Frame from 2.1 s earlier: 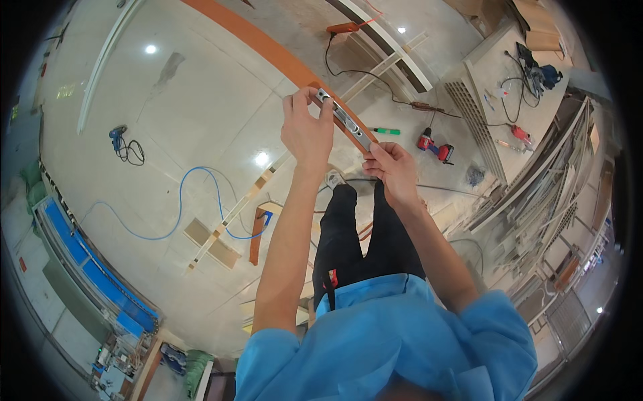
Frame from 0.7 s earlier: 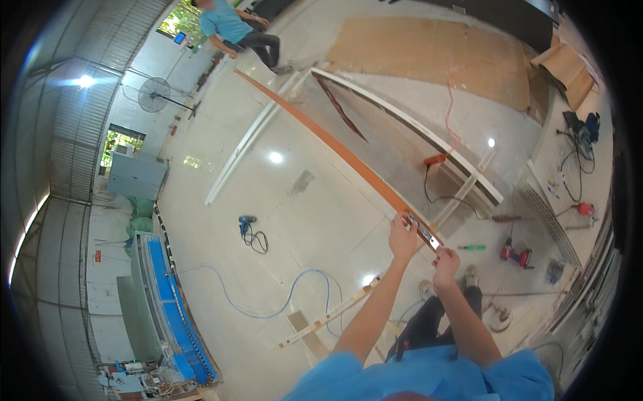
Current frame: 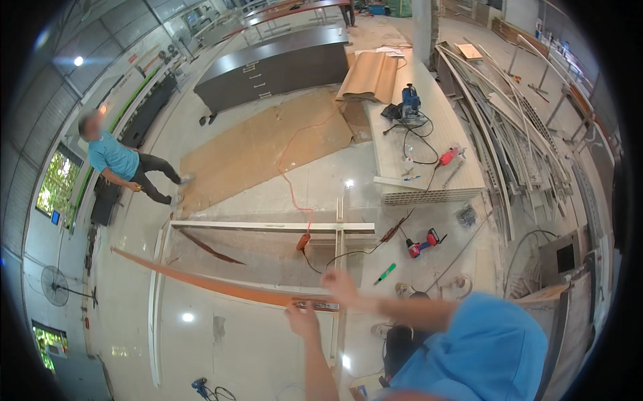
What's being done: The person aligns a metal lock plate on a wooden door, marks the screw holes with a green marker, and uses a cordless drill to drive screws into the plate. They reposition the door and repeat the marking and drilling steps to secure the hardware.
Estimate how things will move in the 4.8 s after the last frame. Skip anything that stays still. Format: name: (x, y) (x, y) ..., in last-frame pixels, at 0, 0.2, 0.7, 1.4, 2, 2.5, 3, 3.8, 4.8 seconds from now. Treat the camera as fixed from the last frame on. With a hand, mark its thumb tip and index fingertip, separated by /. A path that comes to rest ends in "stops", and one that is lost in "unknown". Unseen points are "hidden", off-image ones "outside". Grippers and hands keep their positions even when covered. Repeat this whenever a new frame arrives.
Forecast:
silver metal lock plate: (315, 305) (320, 304) (315, 308) (321, 308) (327, 306) (326, 307) (325, 309) (320, 305) (294, 339)
left hand: (309, 304)/(297, 304) (343, 305)/(332, 300) (336, 307)/(324, 302) (304, 318)/(298, 317) (342, 311)/(347, 314) (342, 309)/(346, 314) (338, 308)/(345, 316) (333, 311)/(333, 304) (284, 328)/(291, 331)
right hand: (323, 278)/(324, 278) (359, 108)/(359, 103) outside (366, 279)/(366, 280) (347, 307)/(348, 307) (348, 307)/(350, 308) (344, 309)/(346, 311) (344, 311)/(344, 305) (337, 328)/(340, 320)

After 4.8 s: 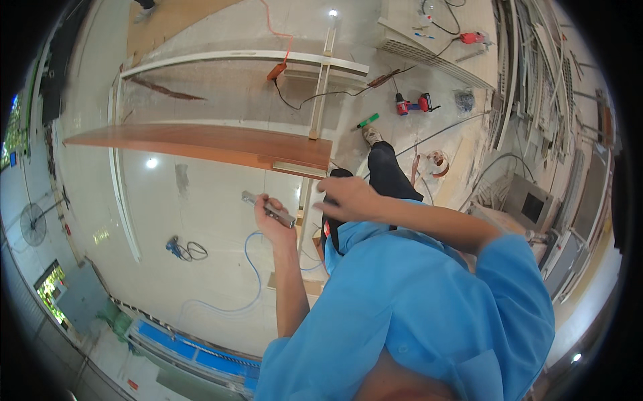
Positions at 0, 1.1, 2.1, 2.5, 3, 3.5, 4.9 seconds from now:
silver metal lock plate: (269, 210) (280, 223) (289, 209) (294, 181) (299, 165) (302, 169) (291, 162)
green utility knife: (367, 121) (368, 135) (370, 135) (349, 105) (307, 95) (272, 87) (255, 83)
left hand: (257, 198)/(266, 200) (284, 216)/(284, 219) (291, 195)/(286, 200) (295, 166)/(295, 179) (297, 157)/(305, 165) (297, 156)/(311, 169) (289, 154)/(305, 164)
right hand: (322, 203)/(326, 193) (377, 133)/(373, 130) (372, 132)/(371, 129) (349, 108)/(341, 102) (282, 131)/(280, 126) (273, 140)/(269, 143) (273, 141)/(268, 142)

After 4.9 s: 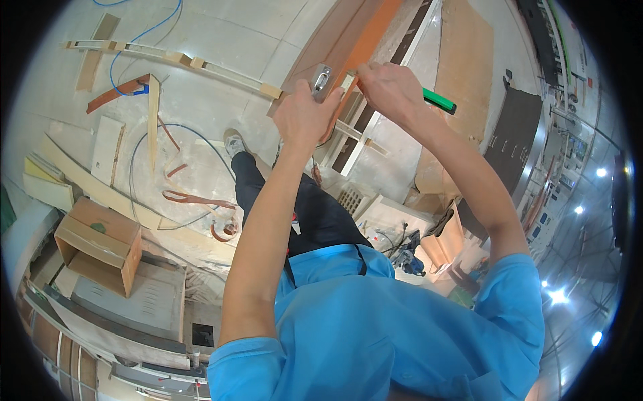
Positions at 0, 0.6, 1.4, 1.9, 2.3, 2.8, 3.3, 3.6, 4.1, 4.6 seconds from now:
silver metal lock plate: (320, 85) (323, 82) (325, 80) (327, 80) (331, 81) stops
green utility knife: (417, 93) (417, 94) (423, 90) (422, 89) (422, 88) (432, 84) (428, 85) (427, 73) (424, 67) (438, 82)
left hand: (341, 92)/(308, 100) (342, 91)/(311, 97) (343, 91)/(314, 96) (343, 94)/(316, 98) (346, 94)/(319, 96) stops
right hand: (366, 83)/(368, 76) (371, 87)/(370, 77) (377, 83)/(372, 74) (377, 80)/(375, 76) (375, 84)/(377, 80) (384, 79)/(380, 72) (377, 88)/(378, 80) (377, 85)/(385, 78) (385, 84)/(392, 81) (390, 80)/(395, 80)

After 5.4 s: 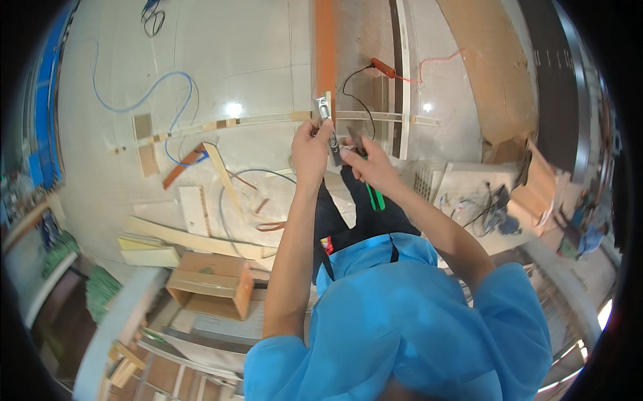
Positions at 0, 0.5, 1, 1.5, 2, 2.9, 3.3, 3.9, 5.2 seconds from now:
silver metal lock plate: (330, 130) (324, 129) (323, 127) (318, 131) (318, 130) (318, 133) (317, 134) (323, 133) (318, 158)
green utility knife: (371, 180) (336, 173) (330, 170) (318, 172) (319, 177) (323, 178) (317, 178) (324, 178) (322, 200)
left hand: (326, 121)/(325, 130) (324, 118)/(309, 123) (325, 114)/(309, 112) (320, 104)/(311, 95) (318, 101)/(313, 93) (317, 104)/(313, 94) (320, 105)/(316, 96) (324, 104)/(319, 96) (319, 130)/(314, 122)
right hand: (345, 153)/(346, 144) (324, 166)/(332, 143) (321, 165)/(329, 146) (310, 160)/(322, 142) (314, 165)/(324, 150) (314, 166)/(326, 154) (311, 167)/(323, 159) (318, 167)/(329, 161) (313, 190)/(326, 183)

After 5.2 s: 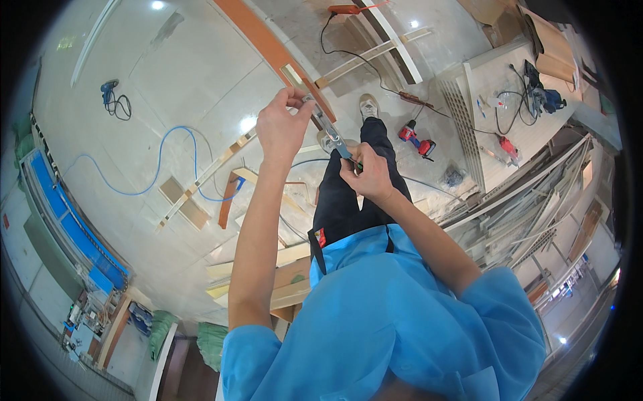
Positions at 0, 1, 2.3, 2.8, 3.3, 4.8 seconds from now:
silver metal lock plate: (329, 129) (338, 138) (342, 142) (340, 146) (338, 143) (344, 152)
green utility knife: (358, 167) (361, 176) (372, 189) stops
left hand: (311, 103)/(302, 98) (322, 110)/(314, 102) (336, 129)/(315, 124) (332, 134)/(313, 128) (329, 129)/(314, 126) (337, 135)/(320, 135)
right hand: (344, 162)/(352, 149) (351, 170)/(355, 154) (355, 165)/(354, 163) (352, 169)/(353, 166) (353, 167)/(353, 168) (355, 173)/(354, 174)

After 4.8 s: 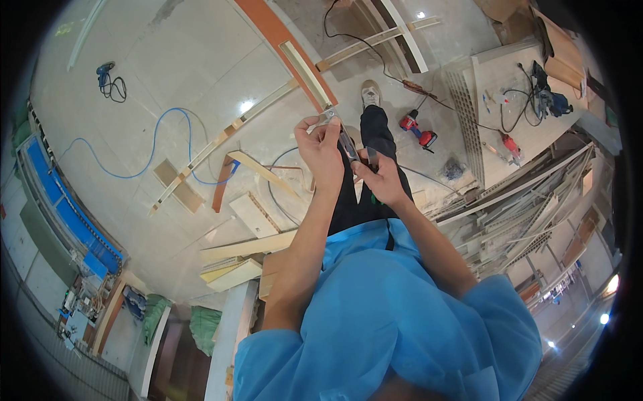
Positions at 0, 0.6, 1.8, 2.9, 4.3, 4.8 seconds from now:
silver metal lock plate: (344, 138) (345, 127) (360, 52) (304, 111) (312, 78) (317, 86)
green utility knife: (374, 183) (381, 187) (371, 126) (235, 87) (273, 62) (271, 59)
left hand: (336, 121)/(319, 120) (347, 129)/(331, 121) (371, 151)/(359, 137) (259, 90)/(267, 83) (303, 62)/(293, 54) (303, 60)/(291, 53)
right hand: (354, 161)/(353, 162) (364, 161)/(357, 156) (374, 99)/(348, 76) (303, 134)/(318, 113) (318, 101)/(322, 75) (351, 100)/(356, 87)

